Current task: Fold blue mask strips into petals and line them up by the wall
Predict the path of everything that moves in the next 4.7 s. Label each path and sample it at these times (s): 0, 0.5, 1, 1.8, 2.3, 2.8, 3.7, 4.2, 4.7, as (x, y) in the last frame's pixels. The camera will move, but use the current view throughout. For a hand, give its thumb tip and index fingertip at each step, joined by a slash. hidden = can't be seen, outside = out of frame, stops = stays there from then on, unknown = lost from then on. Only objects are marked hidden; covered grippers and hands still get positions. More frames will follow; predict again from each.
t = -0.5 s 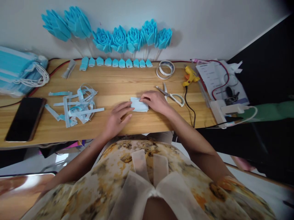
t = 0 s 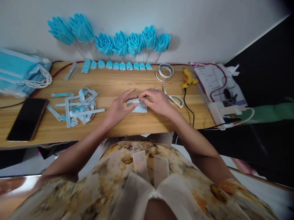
blue and white mask strip: (135, 101) (133, 80) (131, 85) (133, 85) (136, 89) (137, 84) (135, 86) (134, 85) (132, 84)
left hand: (138, 104)/(136, 89) (137, 82)/(136, 78) (134, 87)/(133, 85) (136, 88)/(135, 84) (134, 91)/(136, 81) (135, 86)/(135, 93) (135, 85)/(134, 89) (136, 85)/(134, 91) (133, 88)/(134, 92)
right hand: (141, 99)/(139, 101) (153, 72)/(147, 64) (138, 86)/(138, 86) (140, 87)/(139, 80) (136, 93)/(136, 76) (136, 91)/(136, 77) (141, 91)/(133, 92) (137, 93)/(134, 94) (137, 90)/(137, 91)

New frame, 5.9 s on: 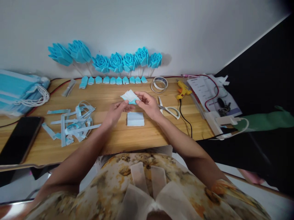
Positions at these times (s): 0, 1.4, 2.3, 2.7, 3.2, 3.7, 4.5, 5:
blue and white mask strip: (130, 97) (132, 100) (129, 99) (128, 97) (129, 98) (130, 98) (133, 100) (136, 107)
left hand: (130, 100)/(132, 107) (131, 103)/(127, 111) (131, 101)/(128, 105) (131, 101)/(129, 107) (132, 101)/(129, 109) (134, 103)/(132, 107) (130, 101)/(130, 105) (135, 106)/(133, 111)
right hand: (135, 101)/(133, 94) (131, 109)/(130, 92) (133, 108)/(129, 108) (133, 103)/(132, 104) (134, 102)/(136, 101) (133, 103)/(134, 102) (131, 104)/(135, 104) (133, 102)/(135, 103)

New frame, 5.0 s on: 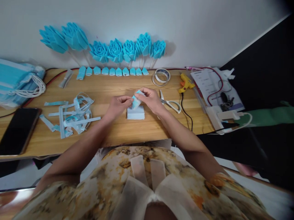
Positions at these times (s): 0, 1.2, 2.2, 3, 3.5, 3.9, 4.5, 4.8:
blue and white mask strip: (136, 100) (134, 100) (133, 100) (137, 95) (131, 95) (131, 91) stops
left hand: (135, 98)/(133, 104) (130, 96)/(130, 101) (132, 96)/(131, 100) (135, 96)/(133, 101) (130, 92)/(128, 99) (131, 93)/(128, 98) (132, 95)/(130, 99) (134, 95)/(130, 100)
right hand: (134, 95)/(136, 96) (140, 89)/(132, 91) (133, 98)/(136, 101) (134, 96)/(139, 99) (136, 94)/(136, 91) (131, 100)/(130, 102) (133, 95)/(136, 96) (134, 95)/(136, 96)

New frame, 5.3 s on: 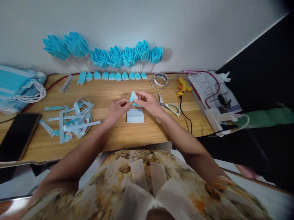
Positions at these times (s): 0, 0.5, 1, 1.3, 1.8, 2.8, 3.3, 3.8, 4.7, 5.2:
blue and white mask strip: (134, 98) (135, 97) (133, 100) (129, 97) (129, 96) (134, 104) stops
left hand: (135, 102)/(131, 107) (131, 96)/(130, 102) (136, 102)/(131, 104) (130, 97)/(126, 102) (132, 99)/(128, 103) (138, 106)/(132, 110) (136, 104)/(130, 107) stops
right hand: (133, 101)/(131, 94) (135, 98)/(132, 93) (133, 100)/(131, 95) (137, 99)/(130, 95) (132, 101)/(133, 101) (131, 102)/(132, 101) (135, 100)/(130, 101) (137, 99)/(128, 101) (133, 100)/(132, 101) (136, 100)/(128, 102)

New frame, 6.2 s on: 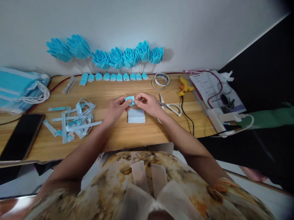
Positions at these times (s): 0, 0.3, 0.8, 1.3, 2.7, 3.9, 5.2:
right hand: (134, 102)/(136, 103) (135, 101)/(137, 103) (134, 100)/(135, 100) (133, 101)/(135, 101) (132, 103)/(132, 96) (134, 99)/(136, 101) (159, 98)/(158, 99)

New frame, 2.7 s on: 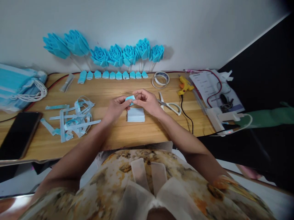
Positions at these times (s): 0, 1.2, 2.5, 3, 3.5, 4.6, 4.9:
blue and white mask strip: (130, 100) (131, 99) (131, 100) (133, 104) (134, 104) (134, 107) (135, 104)
left hand: (133, 99)/(130, 105) (135, 100)/(131, 103) (132, 100)/(131, 103) (137, 103)/(132, 106) (138, 103)/(133, 107) (134, 104)/(132, 108) (134, 99)/(133, 103)
right hand: (132, 102)/(132, 94) (134, 98)/(136, 100) (159, 96)/(158, 97) (142, 102)/(137, 102) (137, 102)/(134, 102) (137, 103)/(132, 94) (136, 102)/(133, 93)

